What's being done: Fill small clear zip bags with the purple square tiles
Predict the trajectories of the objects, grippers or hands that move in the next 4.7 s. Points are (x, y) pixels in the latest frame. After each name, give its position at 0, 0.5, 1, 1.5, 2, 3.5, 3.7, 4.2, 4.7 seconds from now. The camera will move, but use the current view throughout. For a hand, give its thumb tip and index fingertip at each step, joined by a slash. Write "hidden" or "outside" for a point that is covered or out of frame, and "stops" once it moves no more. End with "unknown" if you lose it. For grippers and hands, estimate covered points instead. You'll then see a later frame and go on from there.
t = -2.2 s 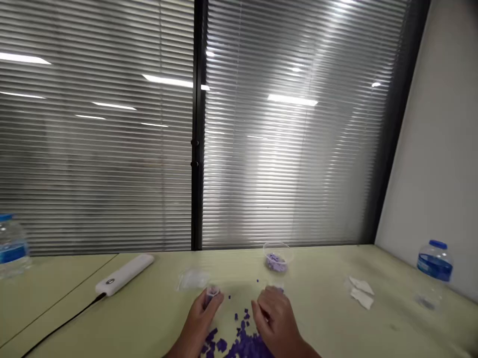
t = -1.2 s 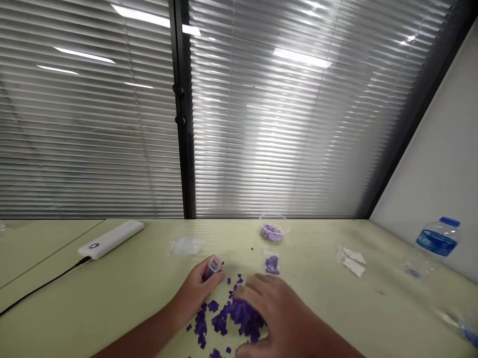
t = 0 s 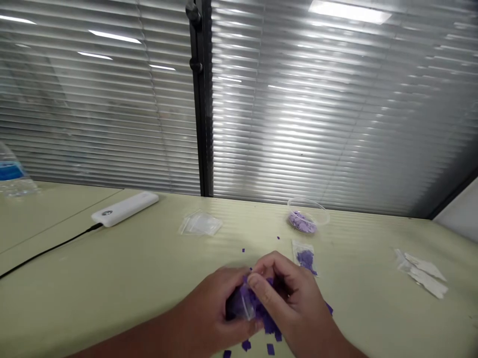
small clear zip bag: (241, 303) (231, 277) (224, 260) (234, 278) (236, 285) (235, 289) (235, 290) (236, 294) (241, 299)
pile of purple square tiles: (263, 323) (263, 323) (255, 315) (265, 351) stops
left hand: (262, 319)/(260, 294) (255, 284)/(246, 283) (245, 268)/(238, 273) (258, 294)/(246, 291) (260, 301)/(250, 296) (261, 309)/(248, 303) (263, 310)/(250, 303) (253, 316)/(249, 302) (246, 324)/(249, 302)
right hand: (252, 275)/(254, 286) (266, 271)/(262, 278) (272, 329)/(258, 298) (262, 289)/(269, 294) (269, 259)/(265, 262) (267, 264)/(267, 280) (261, 275)/(263, 291) (263, 318)/(244, 292) (267, 321)/(258, 325)

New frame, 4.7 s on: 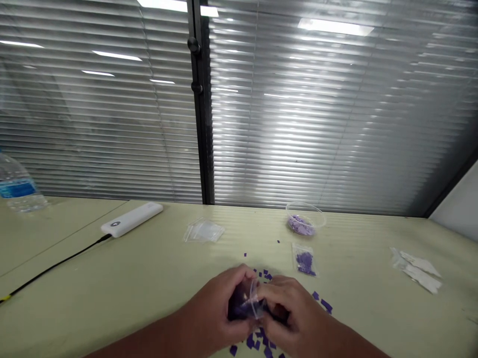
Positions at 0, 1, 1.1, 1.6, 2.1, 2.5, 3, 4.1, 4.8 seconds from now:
small clear zip bag: (245, 300) (250, 295) (250, 294) (248, 289) (251, 299) (254, 301) (252, 291) (255, 293) (250, 294)
left hand: (250, 324)/(252, 303) (245, 308)/(262, 294) (243, 307)/(261, 294) (238, 302)/(257, 288) (247, 314)/(267, 274) (249, 314)/(277, 281) (239, 306)/(264, 278) (249, 311)/(268, 290) (247, 309)/(253, 301)
right hand: (270, 321)/(261, 324) (269, 319)/(254, 317) (272, 317)/(258, 317) (272, 292)/(261, 301) (265, 333)/(239, 308) (264, 330)/(249, 329) (271, 300)/(262, 304) (266, 310)/(250, 318) (263, 298)/(273, 313)

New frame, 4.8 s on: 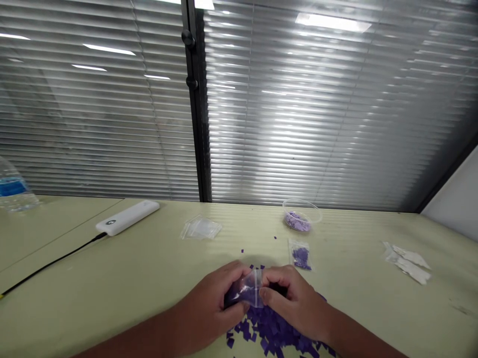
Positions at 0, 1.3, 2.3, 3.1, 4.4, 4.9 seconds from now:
small clear zip bag: (246, 289) (247, 292) (247, 293) (239, 269) (246, 291) (246, 274)
pile of purple square tiles: (270, 329) (270, 329) (270, 329) (255, 315) (263, 318) (263, 318)
left hand: (244, 304)/(250, 296) (242, 307)/(249, 298) (243, 306)/(249, 300) (253, 280)/(246, 283) (242, 302)/(257, 293) (241, 276)/(242, 240)
right hand: (259, 293)/(269, 307) (260, 295)/(278, 305) (258, 292)/(276, 308) (269, 330)/(274, 321) (259, 273)/(274, 289) (266, 280)/(280, 294)

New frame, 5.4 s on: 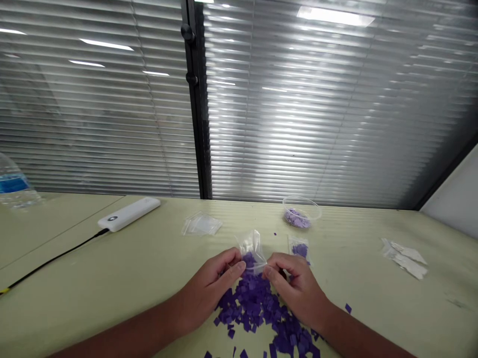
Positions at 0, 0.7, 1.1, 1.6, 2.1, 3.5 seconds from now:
small clear zip bag: (252, 253) (254, 258) (253, 256) (253, 273) (230, 260) (229, 267)
right hand: (267, 268)/(275, 287) (272, 275)/(285, 288) (268, 270)/(277, 289) (269, 270)/(286, 293) (270, 246)/(269, 232) (317, 219)/(326, 243)

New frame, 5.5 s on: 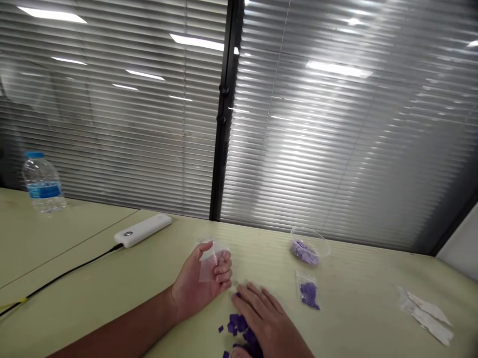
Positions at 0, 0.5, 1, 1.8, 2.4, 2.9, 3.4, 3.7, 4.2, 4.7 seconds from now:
small clear zip bag: (212, 261) (232, 276) (239, 280) (246, 325) (243, 302) (241, 306) (245, 315) (246, 318) (246, 321) (246, 323)
pile of purple square tiles: (242, 333) (258, 346) (263, 342) outside stops
left hand: (217, 242)/(223, 259) (246, 296)/(239, 292) (244, 275)/(248, 292) outside/(260, 329) (257, 313)/(243, 315) (258, 323)/(242, 313) (260, 341)/(243, 321) (259, 347)/(246, 322) (265, 350)/(257, 323) (265, 355)/(253, 324)
right hand: (230, 357)/(231, 303) outside/(243, 325) outside/(254, 325) (267, 330)/(255, 333) (262, 334)/(261, 320) (259, 342)/(261, 335) (266, 322)/(265, 327) (270, 313)/(266, 314) (269, 321)/(256, 315) (274, 318)/(265, 320)

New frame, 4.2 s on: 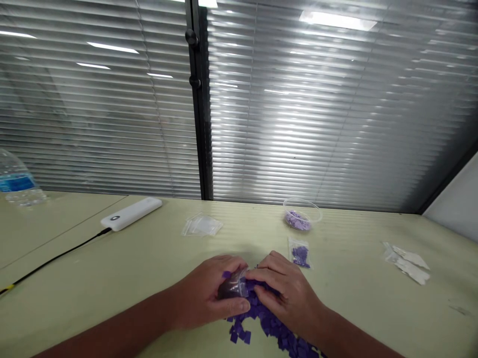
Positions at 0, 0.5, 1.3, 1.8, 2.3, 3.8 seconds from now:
small clear zip bag: (235, 285) (236, 286) (234, 276) (233, 270) (233, 261) (236, 286)
right hand: (258, 282)/(244, 279) (263, 280)/(252, 283) (223, 351)/(206, 312) (265, 279)/(246, 266) (257, 270)/(261, 275) (255, 282)/(251, 277)

